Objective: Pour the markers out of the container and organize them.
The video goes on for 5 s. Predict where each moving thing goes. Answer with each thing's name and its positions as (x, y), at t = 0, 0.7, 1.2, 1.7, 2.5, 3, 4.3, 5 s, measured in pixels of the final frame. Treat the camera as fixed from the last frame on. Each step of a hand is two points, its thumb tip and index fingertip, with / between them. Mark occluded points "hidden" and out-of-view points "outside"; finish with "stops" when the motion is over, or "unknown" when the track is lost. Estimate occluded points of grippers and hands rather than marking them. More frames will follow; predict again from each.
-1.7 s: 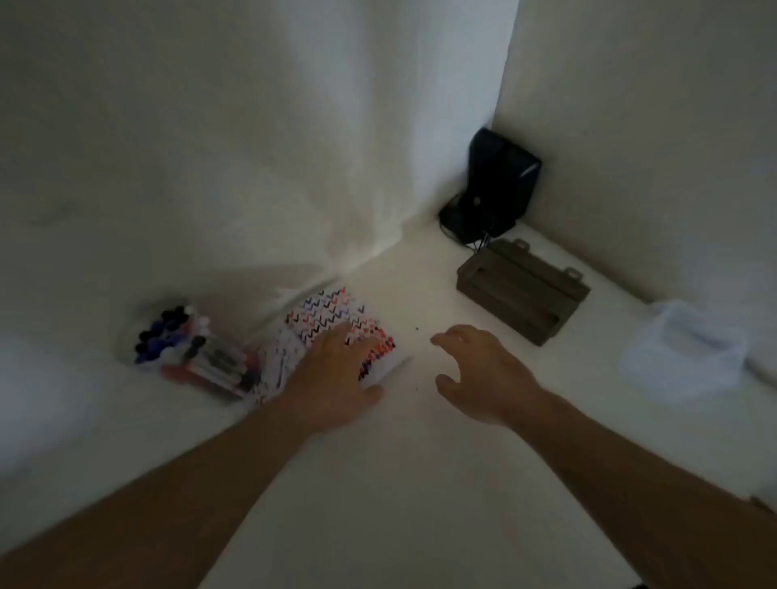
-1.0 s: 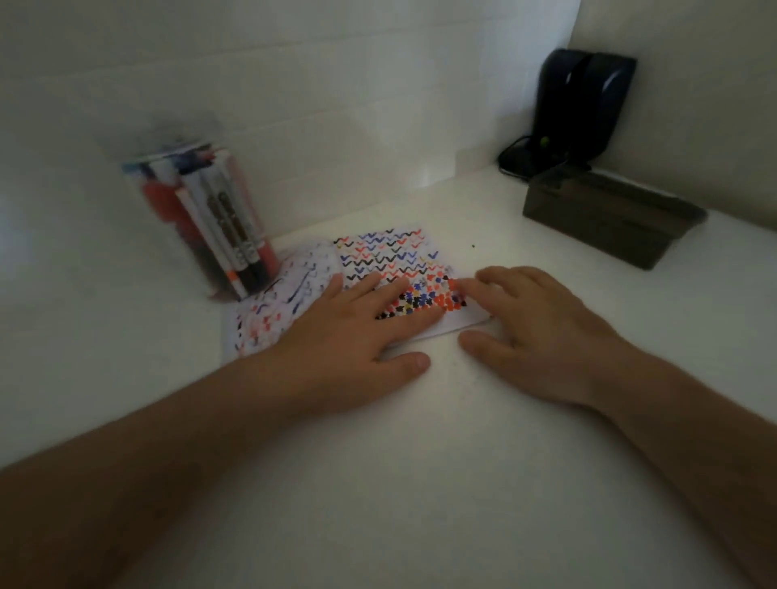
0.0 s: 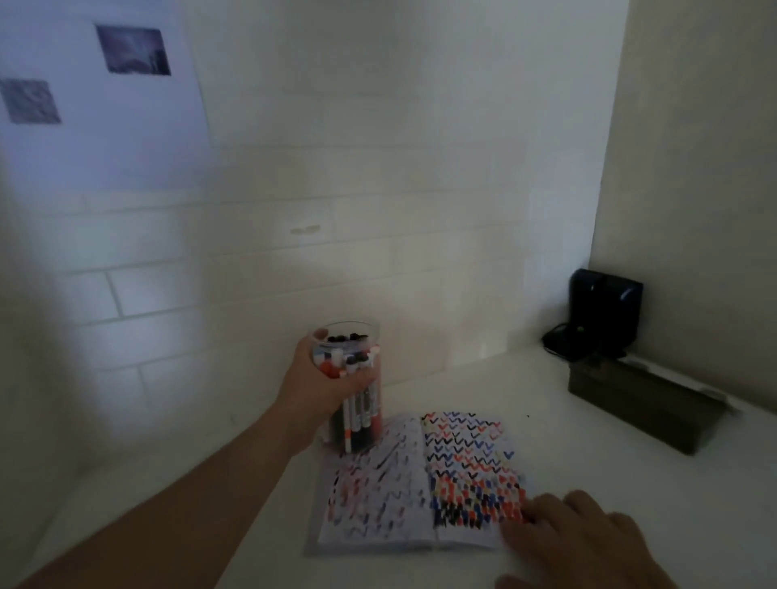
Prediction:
clear plastic jar: (350, 386) (557, 387) (534, 418) (575, 396) (535, 392) (522, 362) (593, 385) (640, 387)
bunch of assorted markers: (350, 395) (565, 391) (539, 418) (577, 397) (528, 395) (497, 370) (533, 396) (553, 409)
left hand: (377, 379)/(333, 335) (478, 370)/(480, 358) (494, 439)/(503, 417) (428, 382)/(435, 364) (450, 383)/(462, 372) (399, 360)/(416, 356) (457, 420)/(457, 395) (514, 448)/(503, 407)
right hand: (495, 573)/(485, 508) (614, 368)/(579, 364) (569, 383)/(548, 389) (607, 372)/(585, 365) (563, 369)/(546, 360) (544, 353)/(530, 340) (640, 379)/(621, 356) (683, 367)/(684, 357)

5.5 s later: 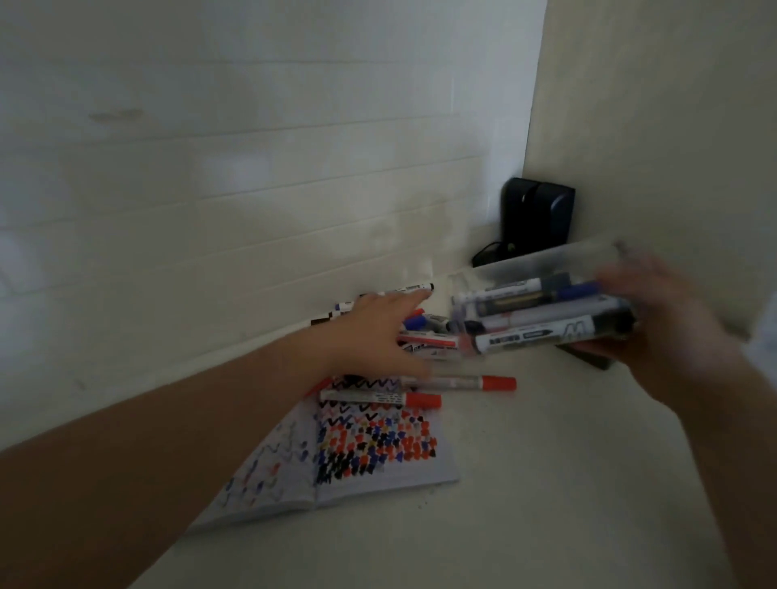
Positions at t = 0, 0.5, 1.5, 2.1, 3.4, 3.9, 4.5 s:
clear plastic jar: (544, 299) (537, 286) (560, 298) (612, 232) (532, 258) outside (738, 355)
bunch of assorted markers: (455, 325) (434, 322) (408, 327) (431, 329) (383, 336) stops
left hand: (437, 367)/(432, 294) (473, 368)/(462, 318) (496, 369)/(492, 328) (436, 349)/(425, 306) (320, 283)/(342, 291) (393, 433)/(410, 421) (364, 498)/(380, 422)
right hand: (592, 274)/(593, 257) (560, 287)/(609, 188) (594, 293)/(628, 193) (733, 220)/(685, 236) (567, 214)/(591, 181) outside (573, 463)/(567, 426)

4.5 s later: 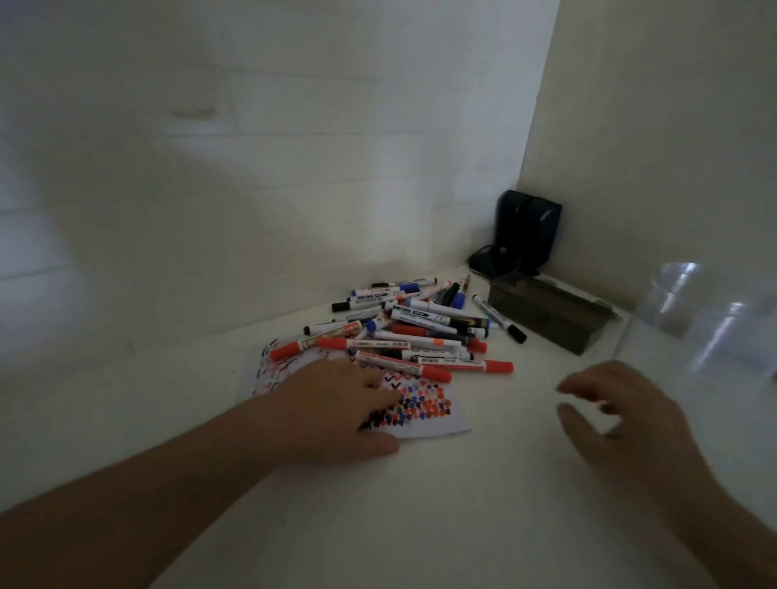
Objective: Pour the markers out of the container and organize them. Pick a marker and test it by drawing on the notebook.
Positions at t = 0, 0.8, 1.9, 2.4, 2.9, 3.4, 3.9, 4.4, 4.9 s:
open notebook with colored scribbles: (346, 395) (330, 478) (373, 461) stops
red whiteboard marker: (403, 367) (373, 353) (428, 349) (453, 378) (454, 382) (455, 387) (407, 366) (446, 344) (454, 361)
translucent white plastic cup: hidden hidden hidden (753, 378) outside outside outside hidden hidden
left hand: (399, 440)/(404, 386) (372, 569)/(387, 561) (402, 349)/(392, 347) (429, 380)/(428, 383) (428, 382)/(427, 389) (430, 382)/(447, 365) (418, 375)/(422, 356) (426, 372)/(421, 356) (429, 377)/(433, 375)
right hand: (558, 414)/(556, 386) (381, 357)/(379, 320) (512, 314)/(503, 305) (727, 382)/(760, 345) outside (643, 304)/(709, 220) (403, 382)/(388, 357) (425, 339)/(428, 348) (422, 347)/(433, 363)

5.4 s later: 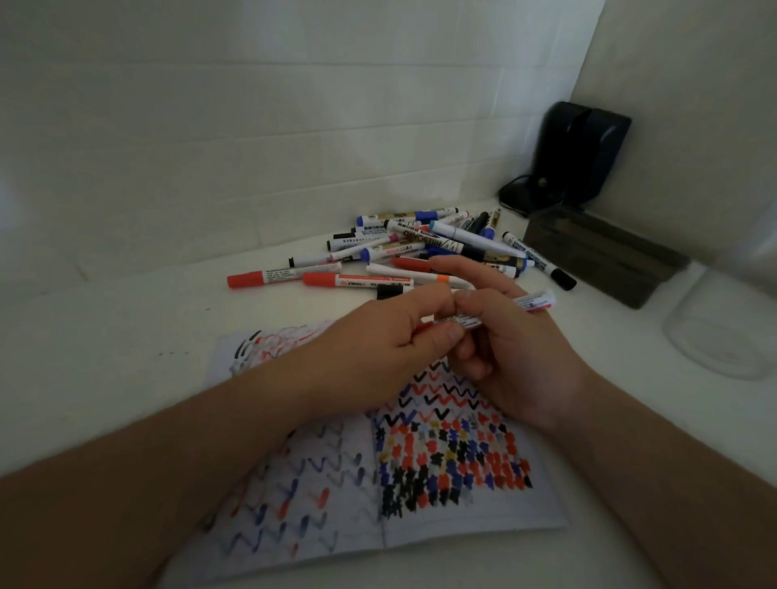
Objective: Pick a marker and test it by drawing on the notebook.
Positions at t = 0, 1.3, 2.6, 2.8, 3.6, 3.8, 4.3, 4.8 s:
red whiteboard marker: (488, 313) (575, 261) (501, 393) (509, 394) (521, 360) (510, 332) (486, 339) (470, 342)
left hand: (461, 322)/(470, 336) (467, 506)/(452, 382) (419, 404)/(436, 383) (419, 404)/(437, 383) (369, 343)/(437, 321) (400, 349)/(413, 322) (410, 359)/(429, 331) (411, 361)/(429, 337)
right hand: (448, 297)/(423, 261) (551, 218)/(523, 224) (431, 415)/(455, 425) (437, 414)/(464, 425) (448, 377)/(480, 378) (542, 315)/(494, 322) (514, 338)/(488, 327) (470, 344)/(468, 339)

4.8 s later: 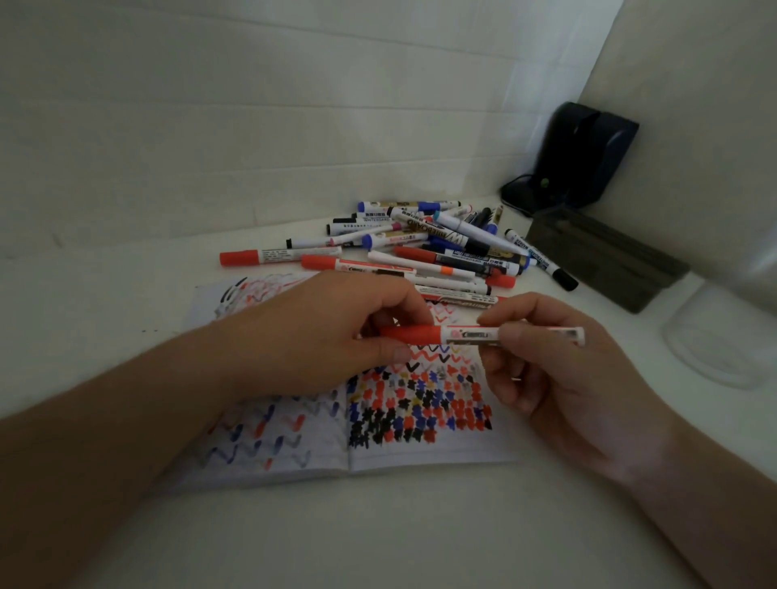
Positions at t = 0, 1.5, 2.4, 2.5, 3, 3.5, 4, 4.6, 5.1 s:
red whiteboard marker: (483, 335) outside hidden hidden hidden hidden hidden hidden hidden
red whiteboard marker: (459, 295) (459, 295) (486, 278) (495, 288) (483, 320) (480, 320) (590, 268) (529, 374) (524, 379)
left hand: (418, 352)/(441, 327) (401, 329)/(411, 320) (436, 307)/(442, 304) (466, 347)/(453, 329) (443, 335)/(445, 340) (447, 332)/(464, 322) (415, 401)/(428, 353) (418, 401)/(433, 359) (417, 401)/(433, 362)
right hand: (484, 337)/(482, 332) outside (464, 305)/(464, 282) (442, 301)/(454, 293) (436, 299)/(431, 287) (441, 302)/(411, 257) (584, 255)/(545, 272) (451, 398)/(495, 413) (458, 394)/(487, 410)

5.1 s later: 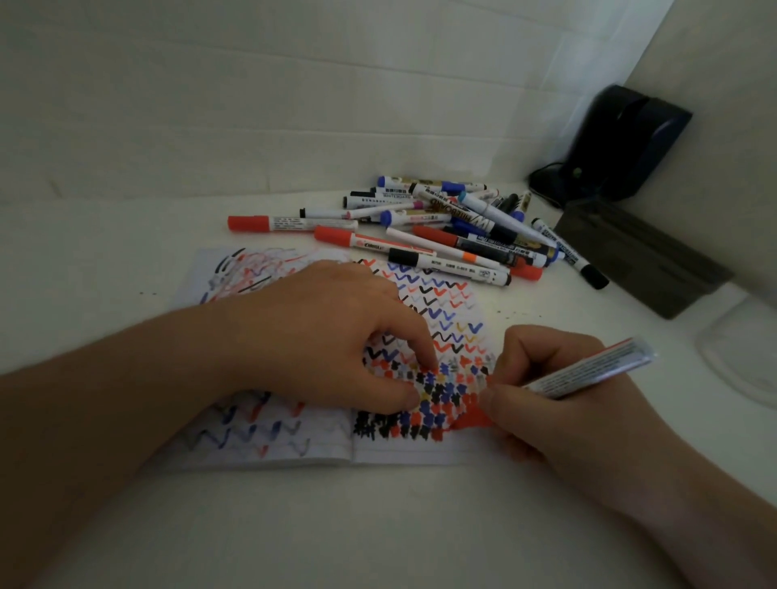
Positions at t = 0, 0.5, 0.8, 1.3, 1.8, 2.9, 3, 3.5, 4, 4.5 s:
red whiteboard marker: (561, 383) (560, 389) (566, 387) (563, 323) (505, 303) outside outside outside hidden hidden
black-capped whiteboard marker: (449, 267) (449, 267) (449, 267) (449, 267) (449, 267) (449, 267) (449, 267) (449, 267) (453, 279) (540, 264)
left hand: (434, 395)/(452, 354) (436, 396)/(453, 352) (418, 323)/(464, 317) (451, 345)/(451, 326) (465, 293)/(460, 312) (543, 550)/(571, 484) (547, 551)/(583, 495) (437, 264)/(442, 260) (436, 274)/(426, 266) (483, 278)/(503, 260)
right hand: (478, 390)/(513, 413) (475, 394)/(512, 418) (472, 393)/(521, 415) (617, 320)/(531, 317) (544, 318)/(517, 303) outside outside (758, 385)/outside (475, 281)/(473, 269) (525, 225)/(514, 250)

